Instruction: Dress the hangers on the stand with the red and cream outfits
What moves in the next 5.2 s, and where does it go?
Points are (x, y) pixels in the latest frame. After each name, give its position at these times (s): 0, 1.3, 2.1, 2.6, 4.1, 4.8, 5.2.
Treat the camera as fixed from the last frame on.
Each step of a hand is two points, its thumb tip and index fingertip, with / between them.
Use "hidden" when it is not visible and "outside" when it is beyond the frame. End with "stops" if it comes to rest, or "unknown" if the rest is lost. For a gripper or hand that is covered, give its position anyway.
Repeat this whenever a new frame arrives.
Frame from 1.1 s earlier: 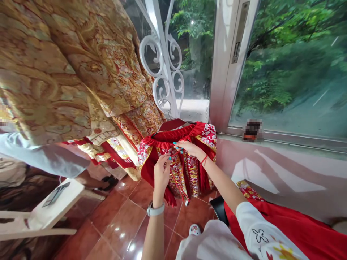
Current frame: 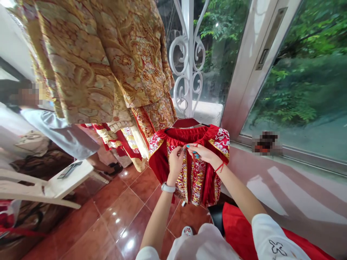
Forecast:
red embroidered skirt: (191, 170) (187, 170) (185, 164) (184, 166) (187, 165) (184, 162) (185, 161)
left hand: (183, 150)/(184, 149) (175, 131)/(179, 126) (106, 164)/(99, 163) (160, 175)/(159, 172) (184, 155)/(183, 155) (183, 142)/(191, 141) (186, 140)/(188, 140)
right hand: (186, 149)/(185, 151) (192, 149)/(192, 148) (204, 138)/(202, 142) (201, 136)/(198, 137) (207, 146)/(203, 147) (186, 141)/(187, 145) (191, 141)/(190, 144)

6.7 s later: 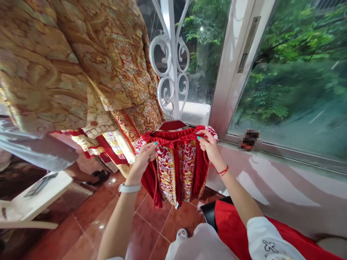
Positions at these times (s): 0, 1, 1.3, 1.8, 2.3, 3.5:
left hand: (161, 147)/(155, 153) (172, 145)/(179, 140) (174, 146)/(179, 143) (165, 147)/(170, 145) (168, 146)/(168, 149) (141, 142)/(144, 138)

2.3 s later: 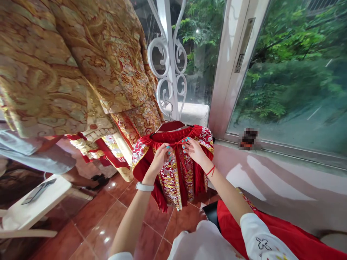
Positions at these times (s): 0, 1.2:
left hand: (169, 147)/(169, 150) (142, 144)/(144, 140)
right hand: (188, 138)/(186, 143) (199, 127)/(196, 129)

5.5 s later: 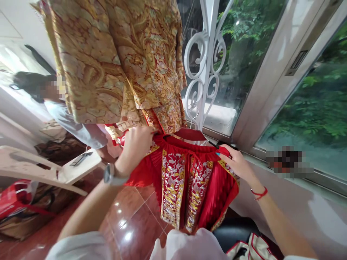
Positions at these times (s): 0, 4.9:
red and gold embroidered jacket: (136, 162) (232, 174)
right hand: (217, 155)/(217, 154) (253, 139)/(237, 133)

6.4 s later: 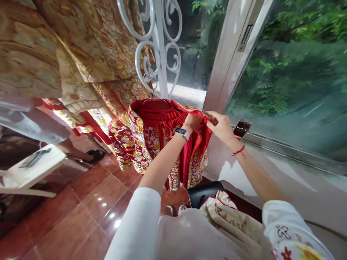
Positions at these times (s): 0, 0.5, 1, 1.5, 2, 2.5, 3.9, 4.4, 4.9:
red embroidered skirt: (169, 141) (164, 140) (158, 139) (159, 128) stops
red and gold embroidered jacket: (149, 141) (147, 141) (147, 142) (147, 142) (152, 146) (165, 150) (162, 146) (161, 144) (162, 149)
right hand: (209, 124)/(203, 116) (216, 136)/(209, 125) (201, 150)/(198, 140) (198, 151)/(196, 142) (185, 150)/(187, 141) (174, 148)/(175, 136) (188, 165)/(189, 165) unknown

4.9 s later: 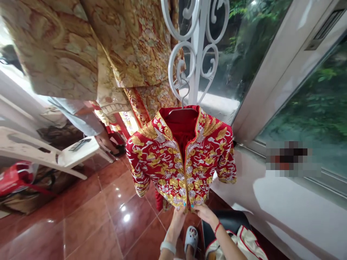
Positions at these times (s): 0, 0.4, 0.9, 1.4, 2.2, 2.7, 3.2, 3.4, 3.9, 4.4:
left hand: (186, 206)/(186, 201) (187, 211)/(188, 204) (188, 210)/(188, 202) (187, 210)/(186, 203) (189, 210)/(186, 201) (189, 213)/(187, 205) (188, 213)/(187, 206) stops
right hand: (192, 207)/(190, 205) (192, 213)/(191, 209) (191, 212)/(190, 205) (190, 209)/(189, 200) (190, 208)/(188, 202) (189, 209)/(189, 203) (199, 205)/(198, 205) (189, 212)/(191, 212) (189, 215)/(189, 217) (189, 209)/(190, 215)

